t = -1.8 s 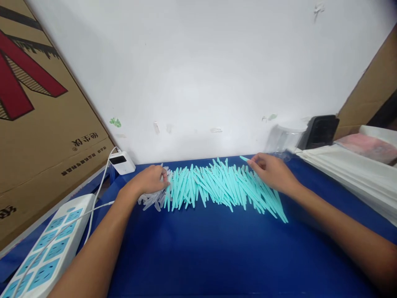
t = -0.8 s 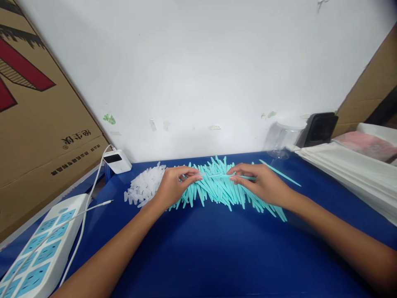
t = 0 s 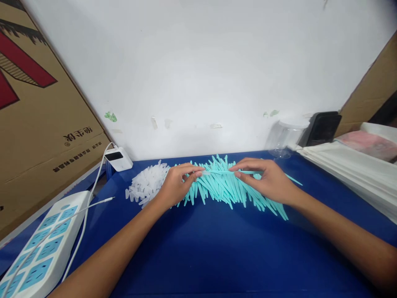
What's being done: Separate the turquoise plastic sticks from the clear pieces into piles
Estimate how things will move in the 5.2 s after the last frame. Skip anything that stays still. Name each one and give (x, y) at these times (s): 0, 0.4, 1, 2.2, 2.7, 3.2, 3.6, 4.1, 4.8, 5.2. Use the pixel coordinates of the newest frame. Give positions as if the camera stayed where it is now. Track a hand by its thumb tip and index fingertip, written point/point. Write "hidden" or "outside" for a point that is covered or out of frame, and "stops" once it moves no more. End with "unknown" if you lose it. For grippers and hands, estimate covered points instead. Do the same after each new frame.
turquoise plastic stick: (231, 172) (230, 174) (250, 159) hidden hidden hidden (292, 171) stops
turquoise plastic stick: hidden hidden hidden (275, 179) (268, 154) (259, 151) (230, 173) stops
clear plastic cap: (207, 171) (209, 174) (233, 156) hidden hidden hidden hidden hidden hidden hidden
clear plastic cap: hidden hidden hidden hidden hidden (173, 174) (201, 173) (206, 175) stops
left hand: (202, 172)/(206, 171) (205, 175)/(209, 174) (199, 173)/(201, 168) (168, 176)/(166, 179) (169, 197)/(166, 193) (177, 176)/(173, 178) (200, 174)/(203, 174) (204, 177)/(204, 179) stops
right hand: (236, 173)/(230, 173) (234, 176)/(228, 176) (251, 159)/(248, 161) (268, 171)/(281, 175) (267, 155)/(268, 156) (257, 150)/(258, 153) (233, 174)/(230, 173) (233, 175)/(230, 175) (234, 176)/(227, 174) (235, 177)/(230, 176)

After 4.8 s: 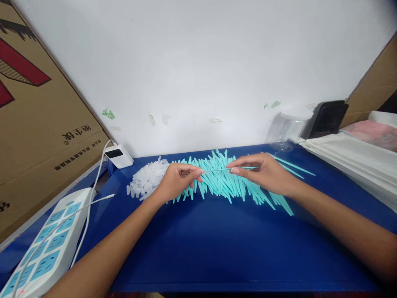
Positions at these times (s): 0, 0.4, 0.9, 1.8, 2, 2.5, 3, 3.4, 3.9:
turquoise plastic stick: (228, 170) (229, 170) (230, 172) (276, 152) (288, 157) hidden hidden hidden hidden
turquoise plastic stick: hidden hidden hidden hidden hidden (280, 196) (264, 176) (266, 172) (252, 156)
clear plastic cap: (205, 172) (206, 172) (207, 174) (266, 151) hidden hidden hidden hidden hidden
left hand: (203, 173)/(203, 177) (203, 172)/(204, 177) (204, 173)/(204, 179) (189, 164)/(186, 169) (180, 160)/(177, 167) (170, 157)/(165, 163) (172, 182)/(162, 181) (170, 185)/(165, 183) (182, 161)/(180, 161)
right hand: (232, 172)/(226, 170) (233, 173)/(229, 172) (234, 174)/(229, 174) (280, 151)/(284, 153) (281, 159)/(288, 159) (263, 184)/(282, 181) (260, 171)/(268, 177) (259, 164)/(263, 167) (247, 152)/(247, 157)

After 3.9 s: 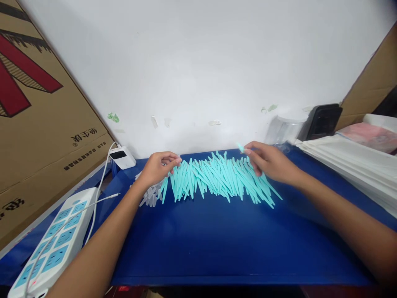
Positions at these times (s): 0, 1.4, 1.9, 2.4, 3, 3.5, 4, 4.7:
turquoise plastic stick: (249, 155) (229, 180) (265, 153) hidden hidden hidden hidden hidden
turquoise plastic stick: hidden hidden hidden hidden (260, 149) (252, 151) (251, 151) (226, 171)
clear plastic cap: (180, 161) (214, 181) (254, 151) hidden hidden hidden hidden hidden
clear plastic cap: hidden hidden hidden hidden hidden hidden (165, 187) (203, 171)
left hand: (182, 161)/(181, 161) (212, 182)/(212, 183) (190, 165)/(187, 168) (180, 162)/(175, 167) (172, 174)/(168, 177) (163, 194)/(156, 192) (167, 195)/(158, 193) (201, 169)/(201, 171)
right hand: (244, 151)/(245, 156) (225, 181)/(223, 182) (265, 154)/(268, 155) unknown

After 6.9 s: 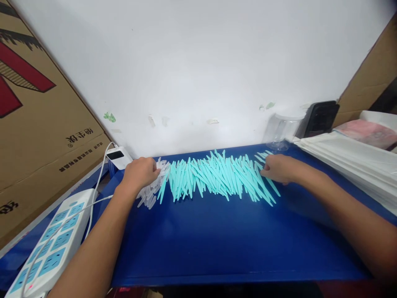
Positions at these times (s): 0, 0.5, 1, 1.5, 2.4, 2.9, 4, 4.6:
turquoise plastic stick: (269, 180) (264, 165) (235, 153) (236, 157) (227, 160) (225, 167) stops
clear plastic cap: hidden hidden (184, 171) (226, 211) (196, 166) (202, 169) stops
left hand: (160, 170)/(154, 173) (166, 181)/(159, 183) (183, 172)/(183, 172) (227, 214)/(228, 200) (198, 164)/(195, 164) (200, 166)/(196, 166) (197, 163)/(194, 169) (199, 164)/(197, 170)
right hand: (262, 174)/(272, 180) (259, 162)/(266, 167) (240, 153)/(236, 155) (238, 157)/(234, 158) (232, 161)/(232, 163) (229, 168)/(220, 167) stops

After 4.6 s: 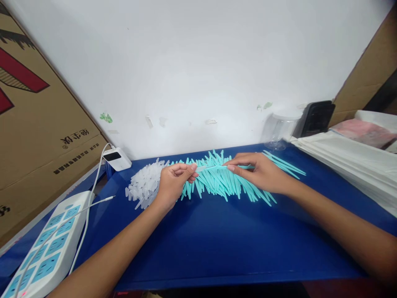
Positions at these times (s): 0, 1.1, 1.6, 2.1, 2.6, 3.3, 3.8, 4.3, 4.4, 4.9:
turquoise plastic stick: (222, 167) (286, 157) hidden hidden hidden hidden hidden hidden hidden hidden
turquoise plastic stick: hidden hidden hidden (256, 165) (251, 153) (237, 155) (225, 167) (221, 174) (222, 175) (251, 152)
clear plastic cap: hidden hidden hidden hidden (160, 174) (172, 161) (195, 173) (201, 178) (203, 179) (240, 149)
right hand: (229, 168)/(221, 167) (275, 150)/(280, 154) (251, 179)/(267, 179) (253, 164)/(258, 169) (250, 155)/(252, 158) (237, 156)/(236, 163) (228, 168)/(225, 173) (226, 175)/(222, 179) (224, 177)/(222, 181) (251, 155)/(254, 160)

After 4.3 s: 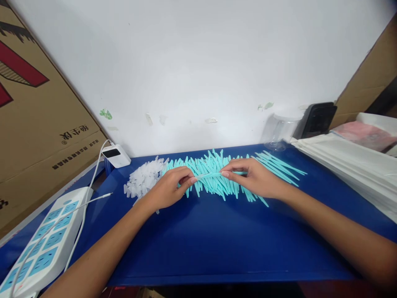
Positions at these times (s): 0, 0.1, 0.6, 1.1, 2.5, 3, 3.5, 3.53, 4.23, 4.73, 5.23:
turquoise plastic stick: (220, 174) (220, 175) (250, 152) hidden hidden hidden hidden hidden hidden hidden hidden
turquoise plastic stick: hidden hidden hidden (259, 180) (227, 167) (221, 174) (221, 183) (222, 184) (276, 158) hidden hidden
clear plastic cap: (200, 177) (201, 178) (239, 150) hidden hidden hidden hidden hidden hidden hidden hidden
clear plastic cap: hidden hidden hidden hidden (191, 175) (197, 177) (206, 184) (207, 186) hidden hidden hidden
left hand: (197, 179)/(191, 186) (199, 181)/(193, 187) (183, 172)/(173, 178) (159, 196)/(157, 192) (191, 179)/(189, 179) (195, 181)/(195, 181) (202, 187)/(202, 187) (203, 188)/(203, 187) (178, 165)/(174, 168) (163, 169)/(157, 172) (152, 204)/(148, 197)
right hand: (224, 175)/(221, 179) (222, 176)/(220, 180) (250, 156)/(253, 160) unknown

